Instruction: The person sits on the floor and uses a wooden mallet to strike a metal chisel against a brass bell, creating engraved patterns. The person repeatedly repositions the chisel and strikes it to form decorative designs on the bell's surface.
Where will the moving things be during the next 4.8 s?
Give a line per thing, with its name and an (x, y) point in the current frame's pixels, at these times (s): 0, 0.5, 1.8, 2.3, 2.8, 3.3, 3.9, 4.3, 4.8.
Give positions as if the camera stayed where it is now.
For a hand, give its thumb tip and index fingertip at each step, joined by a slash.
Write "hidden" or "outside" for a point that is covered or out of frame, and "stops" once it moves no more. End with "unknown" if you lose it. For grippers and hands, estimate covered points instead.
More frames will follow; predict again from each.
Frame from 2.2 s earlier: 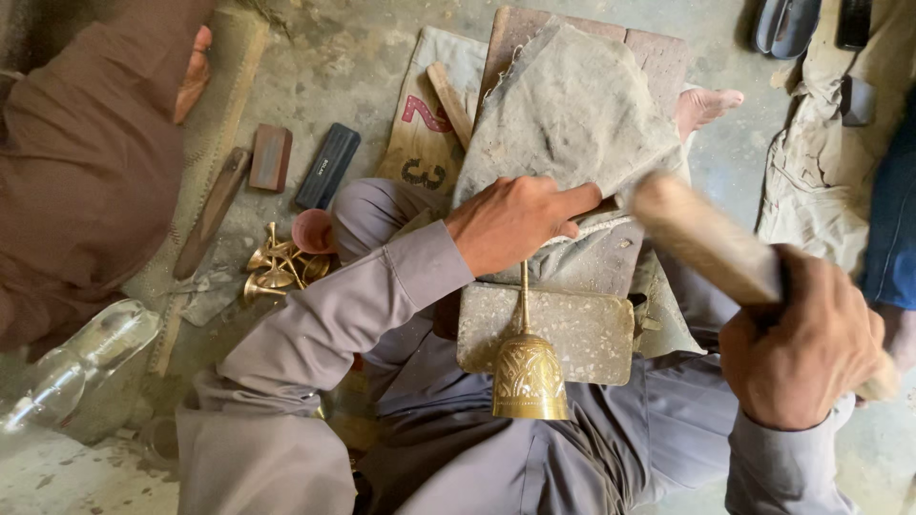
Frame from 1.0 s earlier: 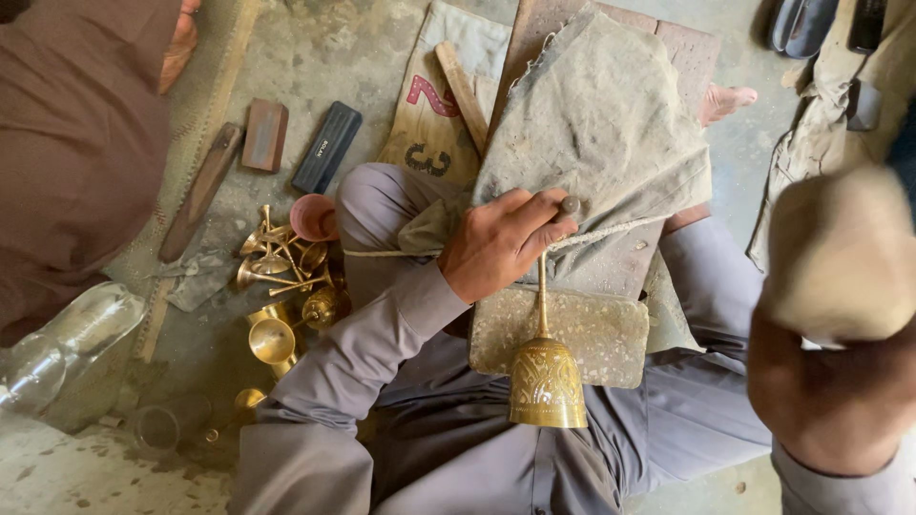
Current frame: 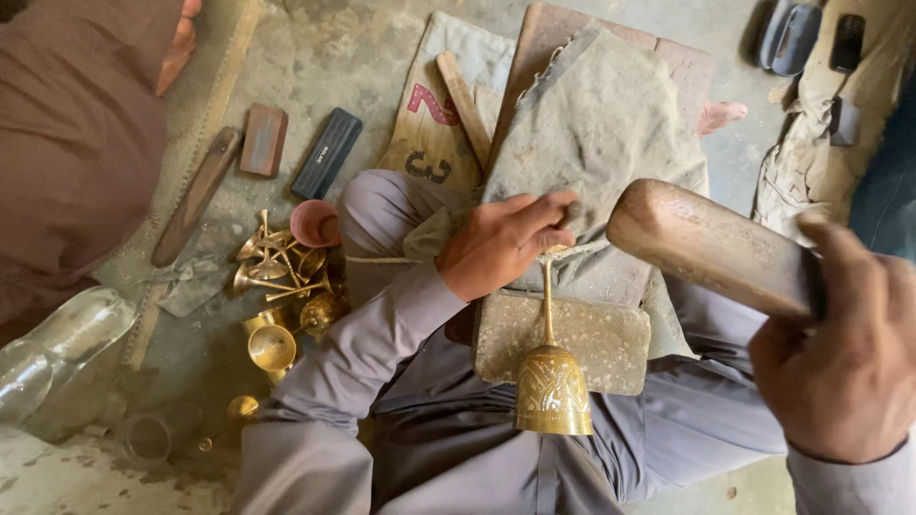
wooden mallet: (751, 266) (781, 249) (710, 243) (719, 224) (706, 258) (754, 279) (669, 344) (625, 377) (580, 411)
metal chisel: (563, 209) (578, 224) (551, 214) (550, 216) (543, 214) (461, 233) (472, 259) (479, 257) (585, 215)
engraved brass bell: (552, 370) (552, 370) (552, 370) (552, 370) (552, 370) (552, 370) (538, 365) (535, 366) (527, 368)
left hand: (576, 239)/(582, 199) (576, 244)/(596, 208) (562, 235)/(570, 193) (555, 237)/(553, 198) (547, 228)/(549, 198) (485, 244)/(471, 235) (491, 272)/(479, 259) (502, 271)/(492, 255) (594, 244)/(599, 210)
right hand: (806, 309)/(812, 230) (785, 278)/(798, 210) (788, 285)/(774, 212) (766, 283)/(779, 213) (757, 277)/(777, 226) (707, 335)/(750, 334) (543, 425)/(558, 389) (553, 432)/(566, 399) (598, 331)/(589, 320)

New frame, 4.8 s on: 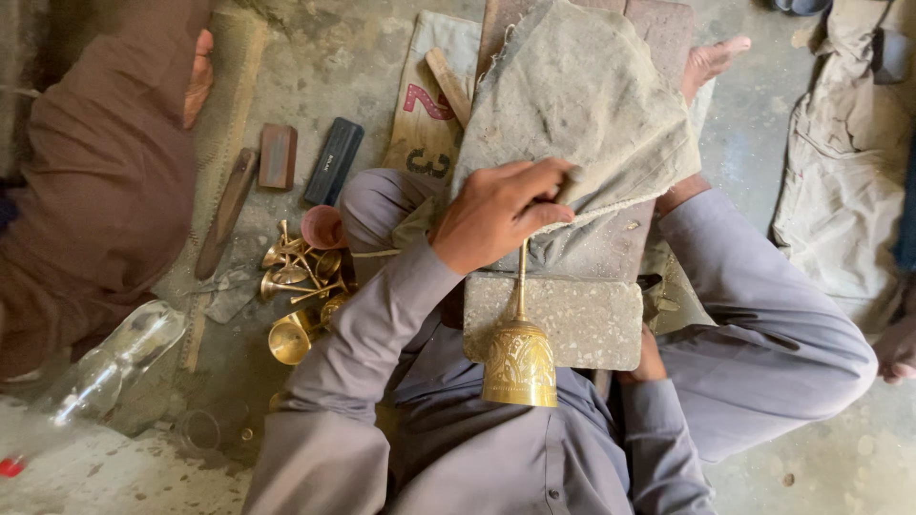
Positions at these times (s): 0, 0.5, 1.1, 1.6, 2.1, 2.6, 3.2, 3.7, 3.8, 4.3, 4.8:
wooden mallet: (604, 386) (825, 256) (768, 224) (728, 263) (792, 264) (734, 239) (738, 230) (755, 231) (754, 236) (726, 241) (744, 245)
metal chisel: (561, 183) (586, 194) (592, 196) (582, 193) (598, 210) (596, 207) (594, 204) (593, 206) (588, 209) (585, 207) (541, 175)
left hand: (574, 212)/(575, 176) (574, 221)/(588, 181) (577, 218)/(588, 187) (579, 216)/(581, 187) (579, 223)/(616, 191) (575, 205)/(615, 190) (574, 213)/(614, 187) (570, 218)/(610, 185) (567, 213)/(605, 188) (569, 224)/(587, 190) (552, 209)/(536, 173)
right hand: (615, 303)/(608, 292) (735, 293)/(807, 263) (745, 277)/(776, 233) (728, 295)/(751, 250) (712, 292)/(756, 245) (718, 277)/(732, 254) (712, 266)/(733, 240) (714, 264)/(735, 243) (720, 268)/(743, 240) (729, 269)/(744, 240) (764, 282)/(772, 237)

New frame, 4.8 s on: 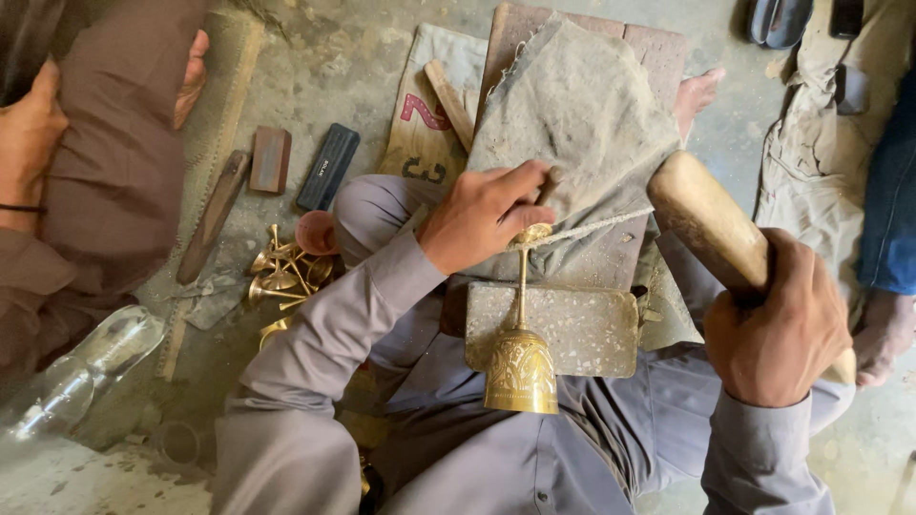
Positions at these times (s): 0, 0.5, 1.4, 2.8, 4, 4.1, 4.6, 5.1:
wooden mallet: (741, 257) (695, 235) (717, 341) (680, 361) (665, 351) (652, 375) (769, 260) (748, 211)
metal chisel: (544, 186) (500, 203) (423, 234) (436, 264) (492, 183) (516, 167) (560, 171) (562, 168)
left hand: (555, 219)/(540, 184) (545, 230)/(546, 200) (451, 246)/(441, 236) (464, 278)/(455, 258) (523, 206)/(510, 182) (545, 191)/(531, 158) (572, 184)/(572, 156) (574, 181)/(570, 153)
right hand: (760, 293)/(768, 249) (707, 237)/(720, 211) (688, 380)/(740, 340) (772, 218)/(707, 170) (801, 60)/(718, 43) (787, 89)/(698, 66) (755, 306)/(835, 270) (762, 257)/(787, 228)

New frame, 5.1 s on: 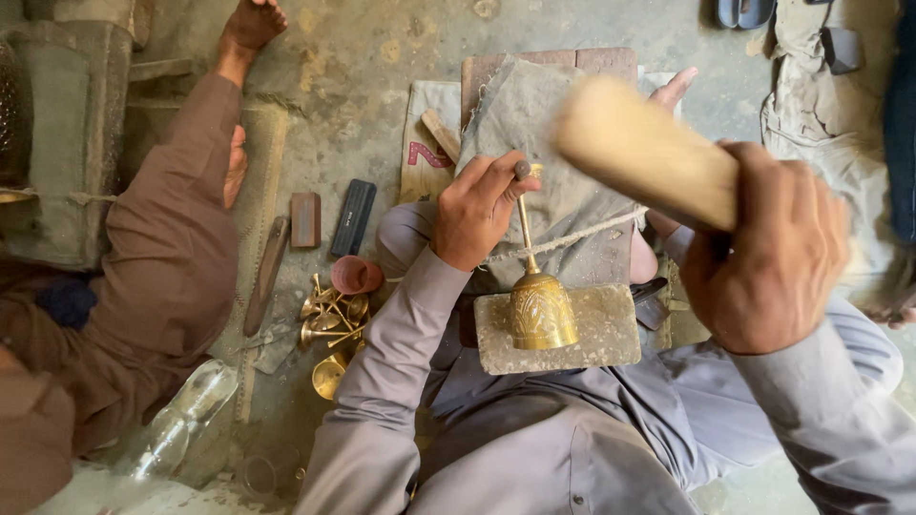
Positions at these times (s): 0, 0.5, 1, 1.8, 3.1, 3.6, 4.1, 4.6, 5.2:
wooden mallet: (687, 175) (690, 185) (674, 207) (694, 197) (701, 186) (692, 186) (630, 262) (563, 331) (678, 201)
metal chisel: (521, 172) hidden hidden hidden hidden hidden (488, 144) (534, 146) (508, 180)
engraved brass bell: (538, 296) (538, 296) (538, 296) (538, 296) (538, 296) (538, 296) (538, 296) (528, 285) (519, 289)
left hand: (535, 181)/(523, 158) (533, 172)/(524, 145) (516, 190)/(514, 168) (519, 184)/(516, 163) (535, 173)/(544, 149) (540, 183)/(538, 153) (506, 163)/(498, 155) (536, 159)/(525, 145) (530, 187)/(511, 164)
right hand: (712, 212)/(724, 181) (698, 197)/(731, 173) (703, 188)/(717, 173) (719, 206)/(731, 185) (747, 195)/(733, 177) (749, 196)/(754, 175) (658, 305)/(651, 245) (605, 370)/(561, 303) (716, 243)/(717, 198)

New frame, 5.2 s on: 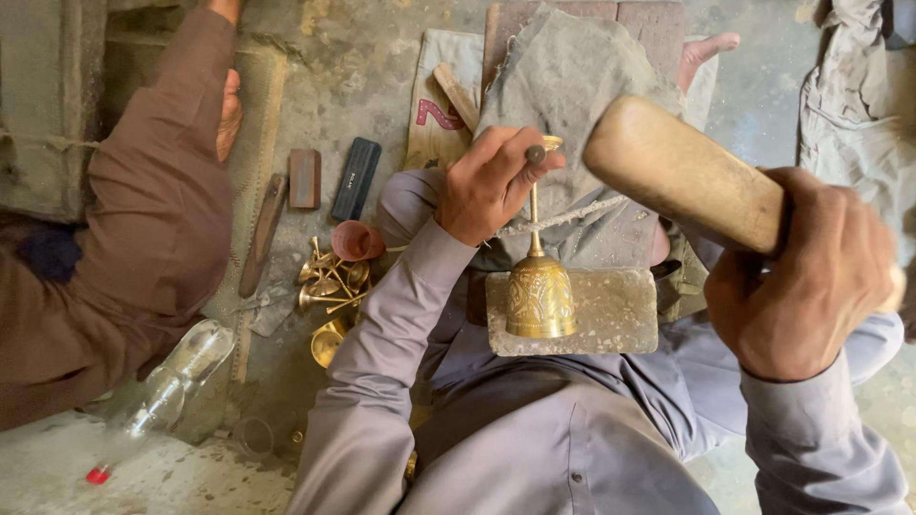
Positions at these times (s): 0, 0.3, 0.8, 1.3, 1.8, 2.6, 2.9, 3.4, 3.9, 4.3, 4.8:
wooden mallet: (723, 193) (703, 218) (733, 188) (693, 157) (708, 154) (682, 173) (693, 148) (695, 156) (715, 146) (764, 161) (776, 155)
metal chisel: (534, 156) (535, 154) (538, 150) (540, 147) (543, 145) (537, 146) (535, 146) (544, 151) (553, 155) stops
left hand: (556, 165)/(539, 138) (547, 172)/(545, 149) (553, 155)/(538, 128) (556, 152)/(553, 121) (555, 158)/(545, 122) (534, 155)/(532, 136) (552, 155)/(537, 123) (548, 153)/(537, 121) (558, 161)/(553, 136) (546, 163)/(553, 146) (541, 155)/(549, 135)
right hand: (759, 241)/(771, 194) (761, 217)/(762, 192) (789, 243)/(796, 185) (767, 203)/(753, 156) (785, 192)/(783, 148) (772, 209)/(774, 150) (789, 202)/(770, 150) (774, 198)/(764, 128) (776, 189)/(785, 133) (769, 173)/(800, 127) (791, 212)/(780, 164)

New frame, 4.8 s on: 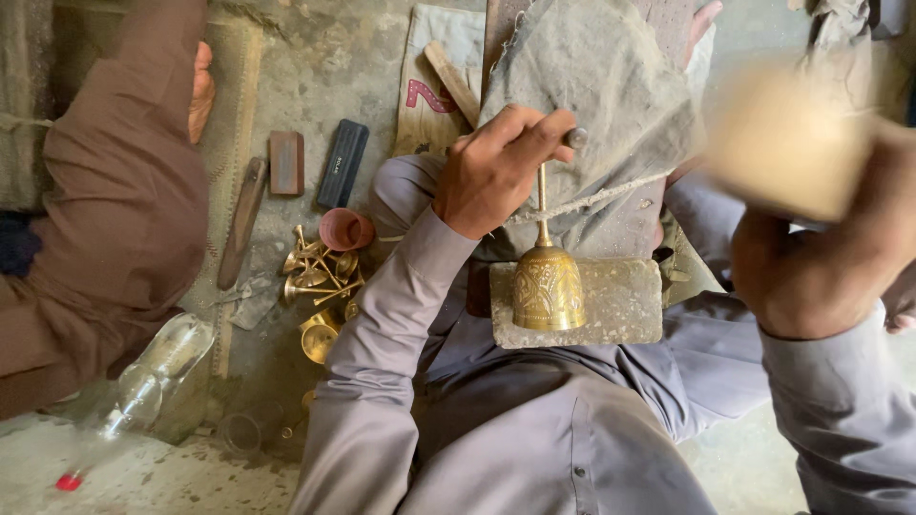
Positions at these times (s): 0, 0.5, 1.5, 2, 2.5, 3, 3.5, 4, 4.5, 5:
wooden mallet: (809, 154) (757, 148) (649, 280) (724, 211) (753, 174) (715, 148) (722, 162) (744, 170) (711, 185) (720, 165)
metal chisel: (571, 139) (558, 128) (523, 101) (537, 116) (551, 130) (542, 135) (532, 140) (523, 145) hidden hidden
left hand: (554, 142)/(568, 122) (558, 141)/(559, 113) (549, 132)/(527, 102) (549, 143)/(569, 131) (561, 140)/(554, 109) (558, 141)/(553, 113) (561, 144)/(552, 107) (550, 144)/(534, 126) (542, 153)/(544, 127) (552, 150)/(545, 125)
right hand: (818, 215)/(815, 165) (813, 220)/(813, 155) (665, 320)/(666, 265) (790, 223)/(786, 189) (796, 234)/(812, 185) (791, 188)/(786, 149) (790, 189)/(793, 151) (823, 222)/(824, 159) (776, 187)/(790, 169) (800, 198)/(794, 159)

